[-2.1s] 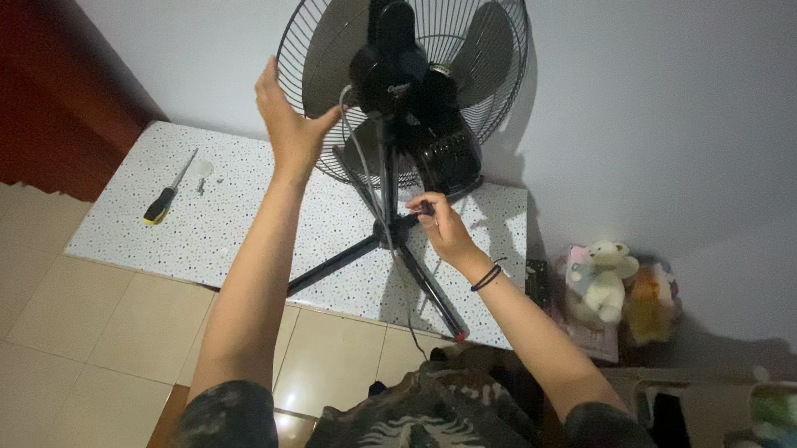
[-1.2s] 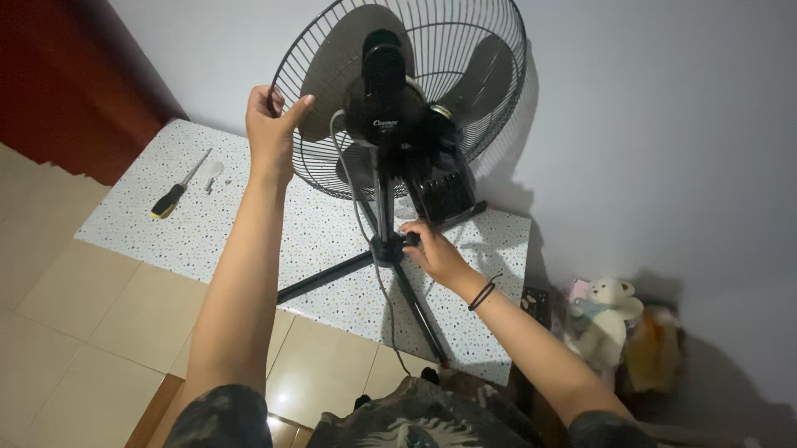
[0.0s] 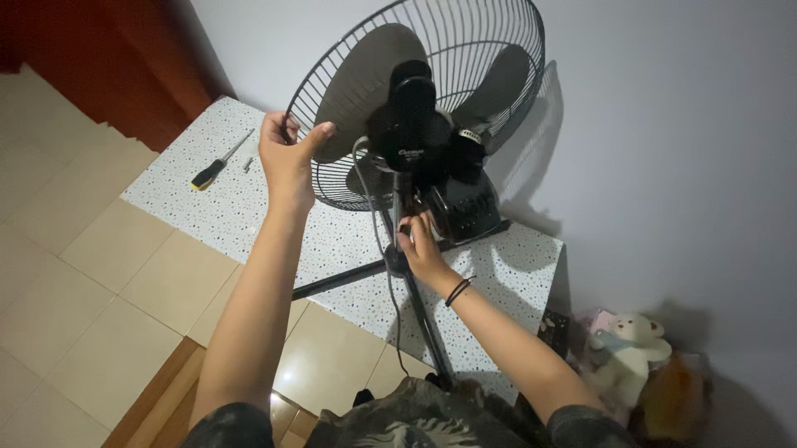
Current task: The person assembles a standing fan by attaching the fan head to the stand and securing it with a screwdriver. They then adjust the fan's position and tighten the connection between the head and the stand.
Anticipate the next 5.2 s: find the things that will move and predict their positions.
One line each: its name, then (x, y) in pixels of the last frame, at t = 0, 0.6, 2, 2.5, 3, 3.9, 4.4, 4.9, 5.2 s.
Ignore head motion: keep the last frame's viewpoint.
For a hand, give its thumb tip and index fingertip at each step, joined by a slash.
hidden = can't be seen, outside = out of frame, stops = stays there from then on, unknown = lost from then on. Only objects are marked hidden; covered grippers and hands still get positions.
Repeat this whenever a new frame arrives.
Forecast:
black standing fan: (411, 157) (405, 156) (393, 158) (387, 160) (387, 162) (380, 179) (389, 179) stops
small black screw knob: (406, 230) hidden hidden hidden hidden (435, 217) (436, 227) (442, 228) (445, 219)
left hand: (328, 126)/(296, 122) (324, 127)/(291, 126) (310, 155)/(272, 163) (298, 175)/(275, 188) (296, 189)/(276, 213) (302, 247)/(280, 285) (319, 256)/(308, 273) (304, 252)/(304, 260) (277, 250)/(301, 258)
right hand: (398, 233)/(403, 225) (434, 222)/(418, 221) (412, 205)/(397, 213) (414, 204)/(402, 212) (429, 205)/(414, 211) (447, 212)/(430, 198) (447, 223)/(430, 222) (453, 225)/(438, 222) (456, 214)/(438, 218)

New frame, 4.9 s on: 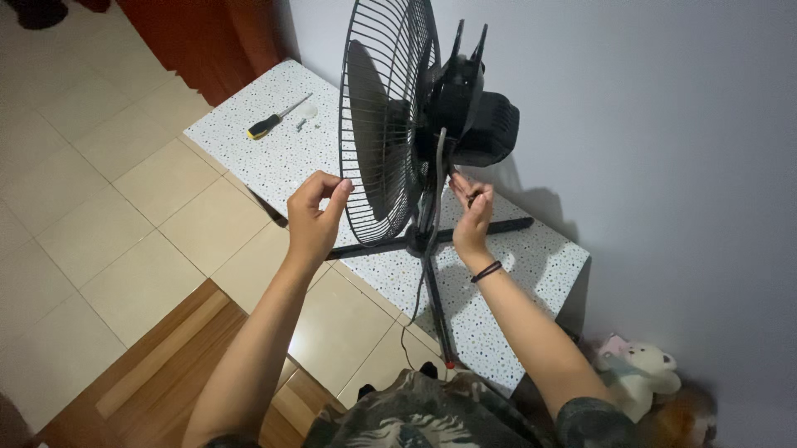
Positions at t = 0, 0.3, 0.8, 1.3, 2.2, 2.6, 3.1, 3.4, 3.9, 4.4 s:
black standing fan: (436, 142) (432, 142) (428, 147) (419, 146) (432, 146) (438, 148) (449, 147) stops
small black screw knob: (473, 198) (476, 193) (455, 190) hidden hidden hidden hidden hidden hidden hidden
left hand: (347, 182)/(344, 192) (321, 181)/(339, 194) (368, 235)/(366, 230) (356, 240)/(357, 235) (338, 252)/(340, 247) (338, 248)/(344, 243) (339, 231)/(342, 227) (342, 227)/(349, 226) (352, 224)/(358, 218) (367, 229)/(371, 221)
right hand: (484, 196)/(470, 193) (489, 190)/(470, 192) (456, 182)/(452, 192) (441, 169)/(431, 173) (450, 167)/(437, 173) (453, 169)/(441, 174) (464, 168)/(444, 175) (465, 171)/(449, 176) (467, 176)/(456, 176) (469, 178)/(459, 180)

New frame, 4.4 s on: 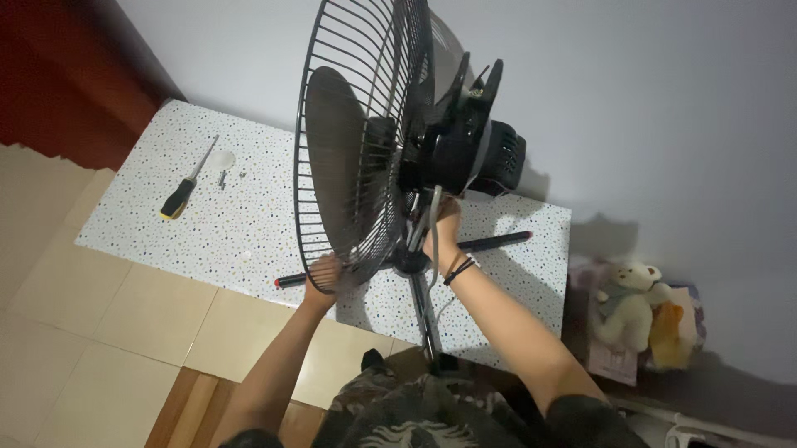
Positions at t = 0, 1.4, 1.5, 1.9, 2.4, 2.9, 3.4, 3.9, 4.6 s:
black standing fan: (416, 167) (414, 180) (413, 179) (415, 182) (417, 183) (420, 179) (425, 181) stops
small black screw knob: hidden (462, 238) (462, 242) (452, 235) (459, 240) (457, 225) (454, 217) (455, 215) (453, 206)
left hand: (348, 272)/(349, 262) (426, 263)/(414, 231) (425, 262)/(417, 231) (429, 258)/(415, 232) (428, 256)/(413, 230) (432, 254)/(418, 226) (436, 253)/(424, 226) (433, 254)/(424, 225) (424, 251)/(423, 225)
right hand: (443, 191)/(433, 197) (442, 234)/(453, 239) (444, 237)/(454, 241) (455, 244)/(449, 227) (456, 247)/(458, 229) (452, 232)/(460, 213) (451, 228)/(461, 208) (452, 226)/(464, 207) (455, 218)/(459, 195)

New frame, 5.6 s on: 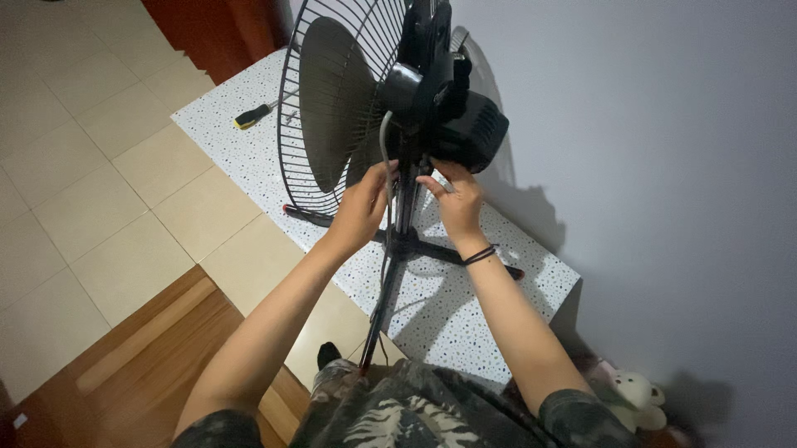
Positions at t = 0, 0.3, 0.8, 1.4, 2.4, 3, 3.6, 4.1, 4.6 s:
left hand: (386, 186)/(392, 161) (389, 189)/(394, 163) (388, 194)/(392, 171) (355, 153)/(355, 142) (342, 121)/(302, 110) (346, 123)/(309, 116) stops

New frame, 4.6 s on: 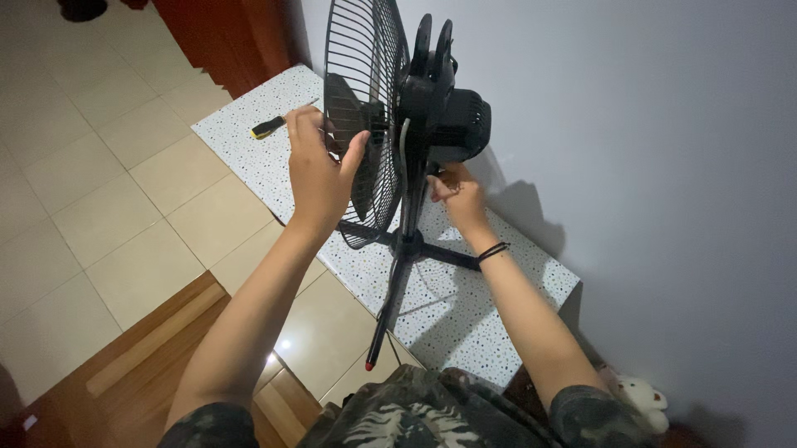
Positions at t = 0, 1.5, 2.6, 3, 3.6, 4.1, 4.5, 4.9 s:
right hand: (433, 178)/(436, 167) (434, 180)/(435, 174) (429, 177)/(438, 163) (435, 166)/(436, 177) (433, 170)/(435, 172) (435, 168)/(433, 170) (433, 170)/(437, 186) (437, 164)/(437, 173)

